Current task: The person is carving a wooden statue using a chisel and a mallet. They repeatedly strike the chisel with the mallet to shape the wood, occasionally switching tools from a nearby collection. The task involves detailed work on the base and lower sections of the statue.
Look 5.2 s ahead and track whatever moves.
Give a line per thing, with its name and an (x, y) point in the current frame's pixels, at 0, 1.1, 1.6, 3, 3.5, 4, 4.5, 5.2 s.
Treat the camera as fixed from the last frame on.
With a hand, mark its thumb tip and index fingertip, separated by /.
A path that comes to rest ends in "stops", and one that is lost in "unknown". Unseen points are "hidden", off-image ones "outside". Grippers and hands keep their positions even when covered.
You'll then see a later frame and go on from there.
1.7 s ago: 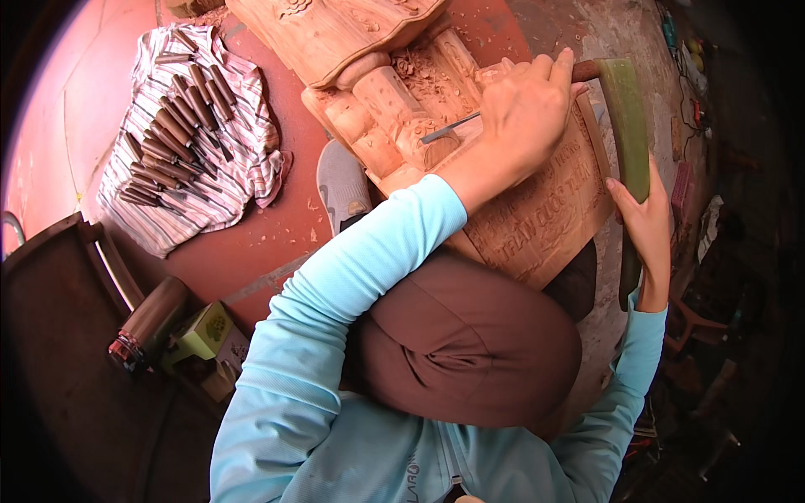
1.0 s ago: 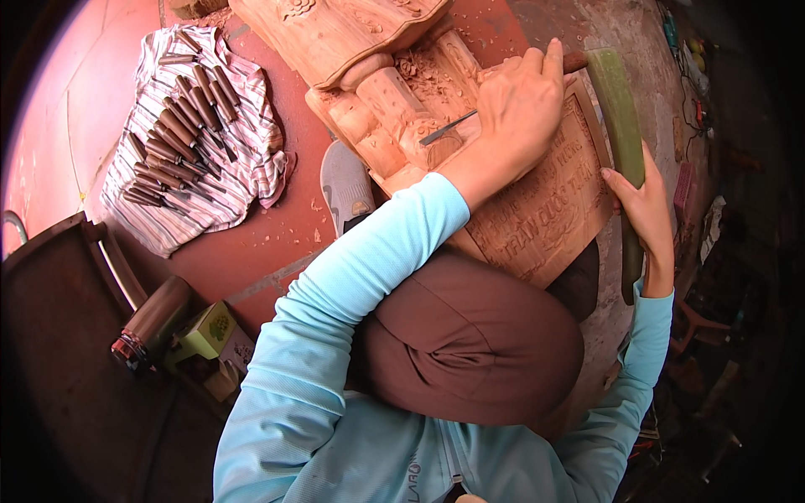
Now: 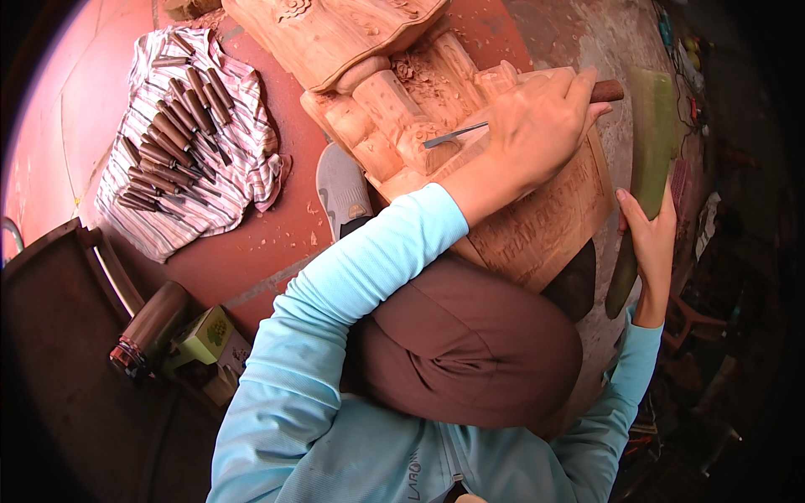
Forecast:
green wooden mallet: (649, 176) (630, 157) (638, 187) (625, 289) (634, 285) (611, 288) (586, 335) (587, 332)
wood-handled chisel: (519, 116) (504, 103) (526, 161) (547, 190) (532, 169) (526, 190) (505, 215) (512, 221)
left hand: (605, 114)/(590, 75) (567, 85)/(555, 50) (587, 170)/(591, 145) (617, 254)/(620, 217) (612, 219)/(615, 185) (589, 253)/(593, 219) (556, 298)/(578, 264) (563, 303)/(588, 268)
right hand: (623, 190)/(637, 162) (607, 170)/(621, 132) (607, 206)/(622, 178) (578, 290)/(600, 286) (590, 282)/(609, 279) (569, 286)/(592, 278) (547, 311)/(560, 308) (551, 314)/(561, 305)

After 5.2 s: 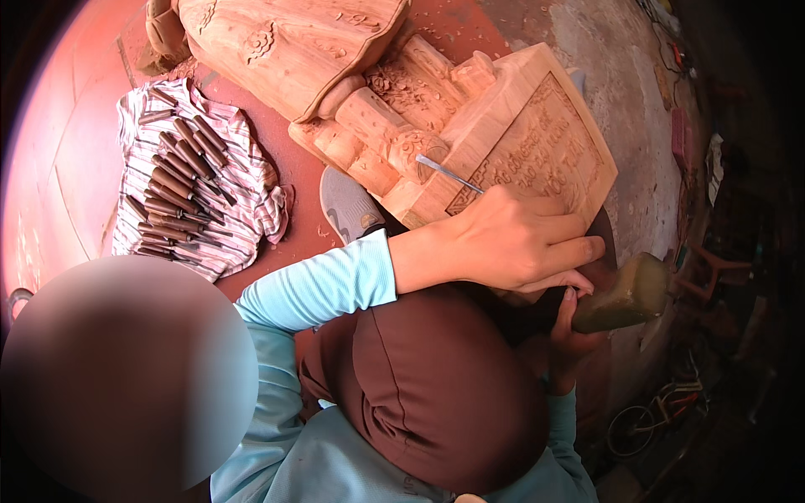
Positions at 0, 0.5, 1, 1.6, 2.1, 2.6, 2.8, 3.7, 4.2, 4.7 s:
green wooden mallet: (609, 304) (641, 256) (637, 222) (618, 259) (600, 311) (609, 325) (638, 284) (573, 185) (579, 181) (576, 191)
wood-handled chisel: (511, 211) (523, 150) (521, 153) (516, 180) (497, 209) (492, 233) (525, 215) (177, 191) hidden hidden
left hand: (576, 283)/(594, 244) (615, 179)/(616, 138) (609, 176)/(607, 140) (593, 227)/(601, 190) (563, 286)/(578, 245) (544, 318)/(572, 279) (589, 295)/(613, 257) (181, 178)/(156, 165) (197, 185)/(193, 185) (200, 190)/(205, 192)
right hand: (570, 293)/(580, 282) (596, 262)/(613, 254) (595, 239)/(615, 221) (578, 274)/(598, 261) (557, 300)/(569, 298) (563, 303)/(574, 294) (583, 285)/(606, 267) (554, 209)/(562, 186) (560, 205)/(566, 187) (553, 210)/(561, 192)

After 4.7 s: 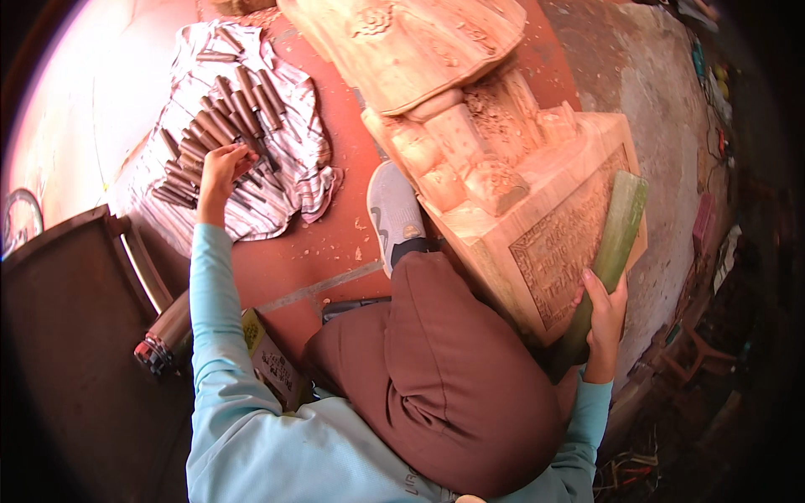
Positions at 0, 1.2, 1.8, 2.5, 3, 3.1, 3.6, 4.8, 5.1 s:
green wooden mallet: (611, 258) (660, 255) (679, 224) (682, 217) (687, 219) (692, 216) (684, 218) (698, 280) (698, 269)
wood-handled narrow chisel: (229, 156) (583, 180) (579, 168) (583, 166) (583, 165) (583, 162) (580, 167) (600, 215) (591, 186)
left hand: (244, 146)/(248, 149) (657, 190)/(642, 168) (657, 171)/(646, 144) (659, 168)/(647, 142) (659, 164)/(648, 139) (661, 160)/(649, 136) (658, 171)/(646, 143) (674, 259)/(673, 225) (670, 210)/(661, 181)
right hand: (587, 269)/(597, 255) (637, 266)/(644, 254) (654, 235)/(667, 215) (657, 233)/(674, 207) (660, 231)/(669, 217) (662, 229)/(672, 213) (656, 234)/(670, 207) (660, 291)/(679, 276) (658, 284)/(673, 273)

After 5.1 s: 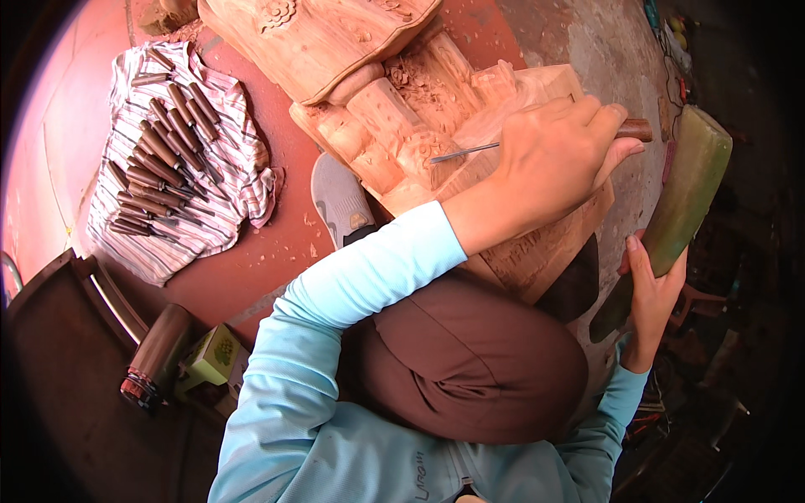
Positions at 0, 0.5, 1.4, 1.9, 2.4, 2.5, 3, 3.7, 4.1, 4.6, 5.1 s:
green wooden mallet: (675, 216) (668, 227) (670, 267) (704, 338) (707, 372) (705, 402) (644, 436) (704, 257) (671, 207) (665, 166) (677, 181)
wood-handled narrow chisel: (538, 140) (465, 237) (486, 276) (514, 248) (507, 242) (498, 238) (461, 245) (551, 163) (538, 141) (529, 121) (533, 133)
left hand: (634, 155)/(620, 124) (558, 250)/(535, 219) (524, 311)/(548, 270) (580, 368)/(606, 312) (575, 381)/(600, 303) (565, 390)/(596, 296) (493, 413)/(532, 321) (645, 196)/(642, 159) (633, 149)/(612, 128) (620, 110)/(604, 85) (630, 130)/(614, 103)
right hand: (632, 237)/(648, 223) (627, 246)/(642, 235) (618, 284)/(640, 274) (626, 328)/(699, 290) (640, 336)/(724, 314) (644, 349)/(723, 325) (664, 321)/(710, 389) (653, 261)/(672, 252) (632, 223)/(647, 211) (632, 188)/(647, 165) (641, 207)/(660, 178)

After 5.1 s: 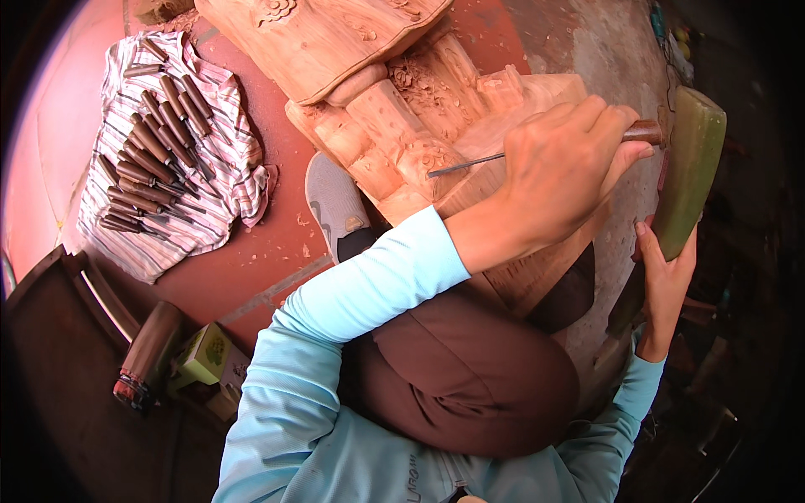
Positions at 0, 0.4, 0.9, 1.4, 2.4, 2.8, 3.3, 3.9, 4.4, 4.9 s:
green wooden mallet: (679, 201) (686, 233) (690, 262) (700, 245) (649, 279) (646, 281) (606, 249) (573, 272) (577, 258) (591, 222)
wood-handled narrow chisel: (541, 148) (550, 178) (549, 196) (552, 168) (539, 234) (526, 243) (520, 247) (555, 194) (555, 181) (529, 255)
left hand: (640, 154)/(627, 124) (649, 217)/(643, 174) (640, 249)/(652, 201) (657, 195)/(655, 148) (600, 310)/(626, 257) (577, 328)/(601, 282) (574, 333)/(598, 294) (634, 233)/(652, 186) (638, 217)/(648, 168) (599, 309)/(606, 265)
right hand: (641, 225)/(662, 197) (642, 255)/(667, 236) (635, 277)/(660, 262) (647, 256)/(668, 242) (601, 295)/(628, 273) (597, 295)/(620, 280) (560, 282)/(583, 252) (547, 263)/(561, 238) stops

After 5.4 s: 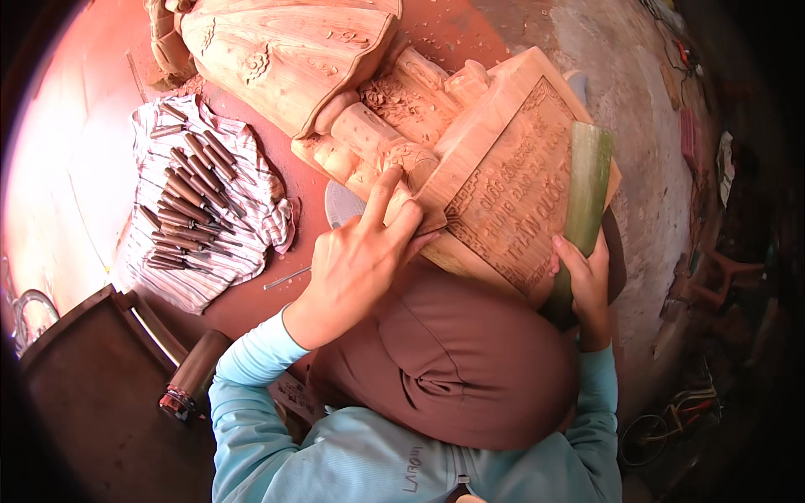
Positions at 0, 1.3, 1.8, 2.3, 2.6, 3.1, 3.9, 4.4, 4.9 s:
green wooden mallet: (582, 220) (575, 215) (587, 184) (576, 217) (574, 213) (588, 228) (566, 244) (471, 363) (443, 419)
wood-handled narrow chisel: (355, 249) (199, 211) hidden hidden hidden hidden hidden hidden hidden
wood-handled chisel: hidden hidden hidden hidden (220, 208) (220, 213) (356, 217) (419, 282) (413, 276)
left hand: (434, 237)/(402, 218) (217, 208)/(189, 195) (214, 209)/(209, 210) (237, 223)/(232, 224) (253, 213)/(247, 219) (240, 220)/(235, 222) (402, 312)/(428, 285) (428, 360)/(419, 343) (448, 358)/(420, 337)
right hand: (557, 235)/(566, 217) (557, 219)/(562, 210) (573, 195)/(579, 189) (559, 206)/(565, 196) (557, 216)/(565, 200) (567, 254)/(575, 228) (539, 267)/(570, 243) (460, 356)/(502, 352) (455, 368)/(471, 377)

